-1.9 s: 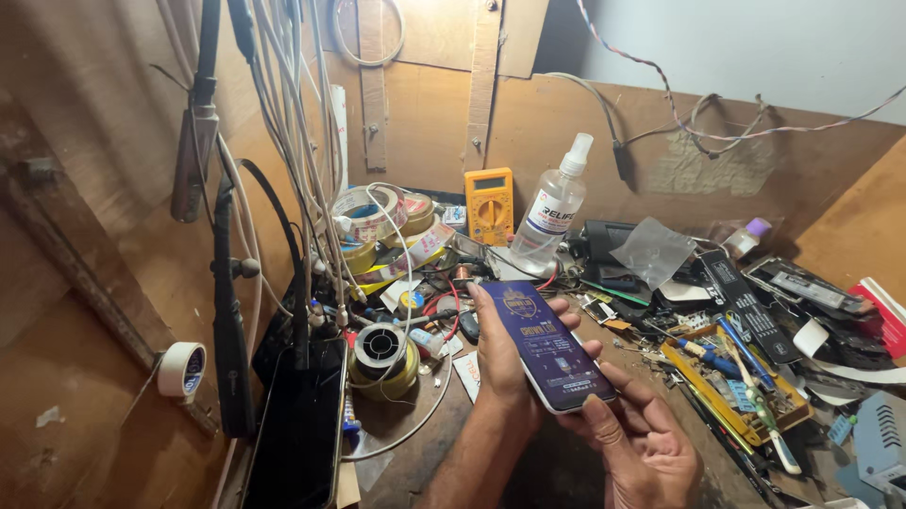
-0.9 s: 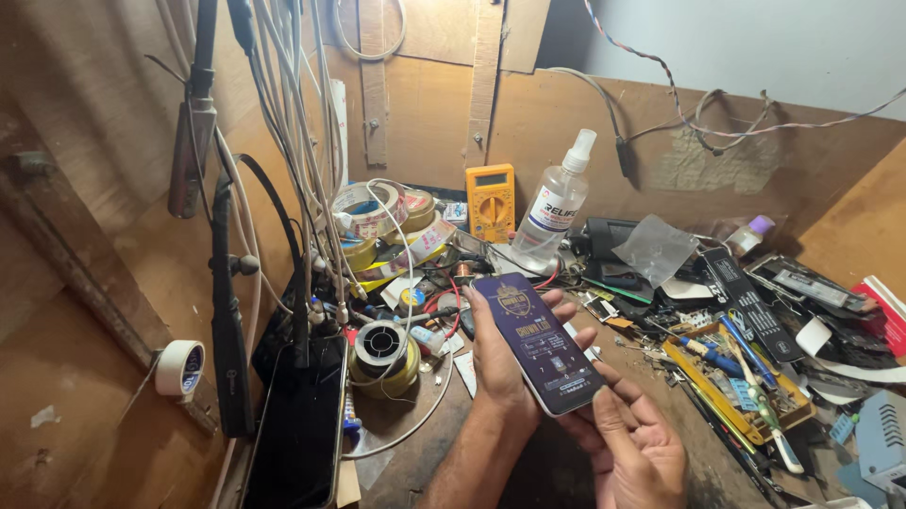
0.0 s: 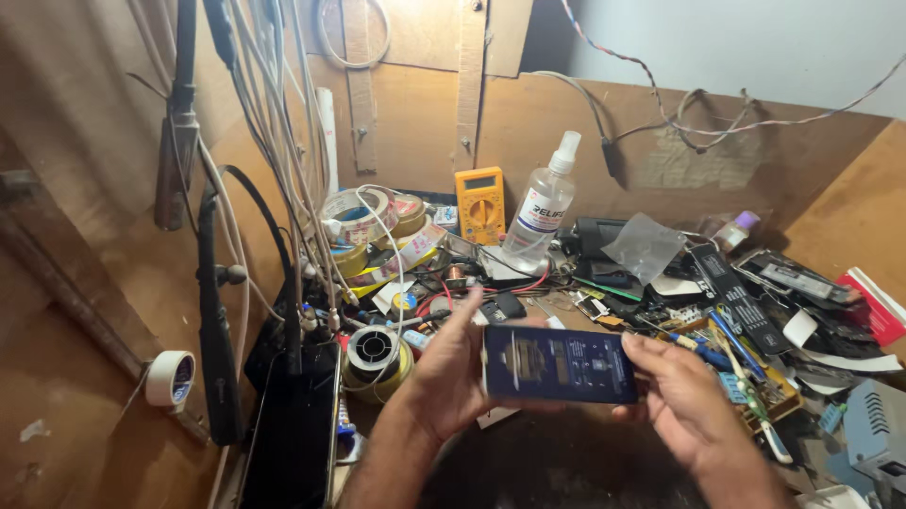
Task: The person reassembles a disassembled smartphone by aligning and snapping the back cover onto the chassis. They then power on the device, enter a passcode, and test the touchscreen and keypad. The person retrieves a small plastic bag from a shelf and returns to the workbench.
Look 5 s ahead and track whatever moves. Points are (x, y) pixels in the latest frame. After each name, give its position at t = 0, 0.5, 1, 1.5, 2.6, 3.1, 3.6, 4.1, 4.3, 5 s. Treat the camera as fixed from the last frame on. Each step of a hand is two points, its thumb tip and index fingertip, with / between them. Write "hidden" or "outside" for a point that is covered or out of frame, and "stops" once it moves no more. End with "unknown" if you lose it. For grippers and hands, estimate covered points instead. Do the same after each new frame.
smartphone with printed screen film: (558, 366) (550, 367) (526, 341) (514, 324) stops
small SIM card tray: (632, 399) (632, 399) (624, 395) (595, 371) (566, 370) (575, 391) (552, 360) (551, 370) (553, 375) hidden
left hand: (472, 288)/(543, 320) (526, 330)/(555, 335) (530, 319)/(531, 324) (531, 307)/(532, 316) (523, 306)/(522, 303) (530, 309)/(524, 307) (525, 307)/(514, 302) (532, 311)/(517, 300) stops
right hand: (629, 337)/(609, 344) (641, 330)/(636, 347) (622, 401)/(644, 398) (601, 365)/(592, 352) (576, 379)/(568, 341) (586, 370)/(582, 364) (572, 362)/(569, 351) (568, 370)/(565, 359) (569, 372)/(566, 367) (560, 375)/(577, 345)

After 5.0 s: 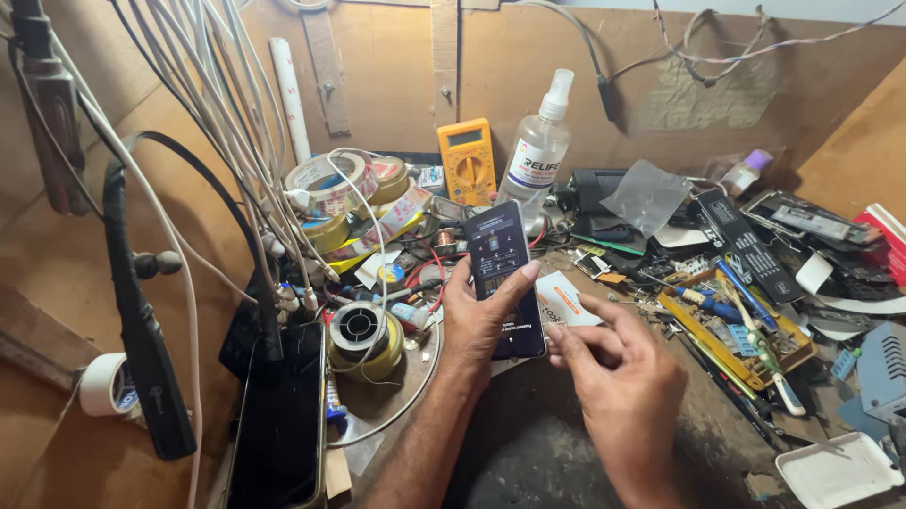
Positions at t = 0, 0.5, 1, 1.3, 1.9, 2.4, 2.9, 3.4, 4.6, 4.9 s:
smartphone with printed screen film: (504, 280) (500, 280) (492, 276) (497, 277) (532, 314) stops
left hand: (533, 271)/(511, 257) (526, 265)/(510, 261) (510, 257)/(501, 253) (518, 263)/(503, 256) (545, 338)/(504, 277) (545, 311)/(502, 262) (645, 374)/(625, 379) (789, 481)/(784, 429) unknown
right hand: (560, 333)/(577, 301) (536, 353)/(550, 318) (547, 345)/(561, 318) (545, 325)/(538, 319) (695, 386)/(677, 371) (723, 451)/(708, 438) outside outside unknown

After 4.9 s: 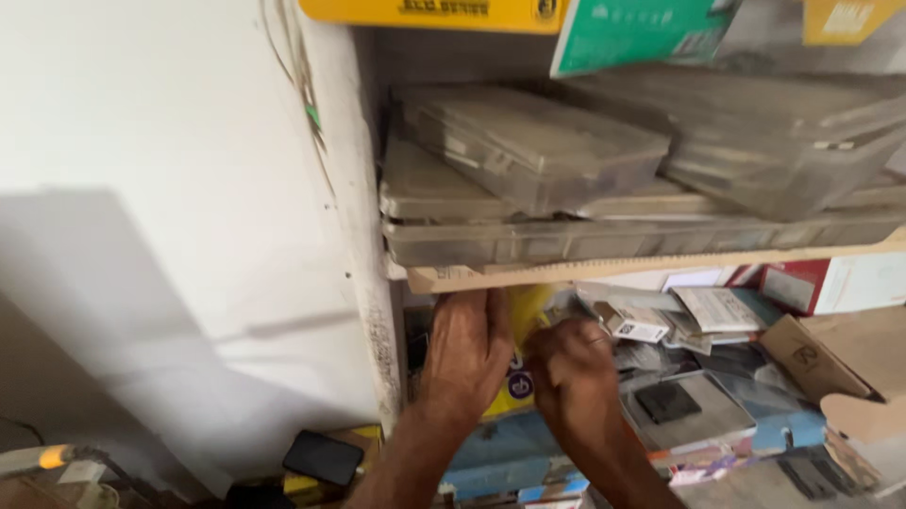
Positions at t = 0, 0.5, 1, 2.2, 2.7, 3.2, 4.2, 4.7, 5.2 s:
yellow printed plastic bag: (515, 353) (478, 350) (475, 333) (508, 331) (508, 331) hidden hidden hidden hidden
bunch of yellow rubber bands: hidden hidden hidden (582, 408) (152, 486) outside outside outside outside
left hand: (494, 296)/(496, 299) (541, 330)/(545, 324) (543, 328)/(540, 320) (552, 425)/(563, 418) outside outside unknown
right hand: (535, 360)/(531, 353) (508, 421)/(498, 403) (500, 426)/(494, 403) (761, 419)/(687, 392) (230, 438)/(165, 479) outside outside outside outside

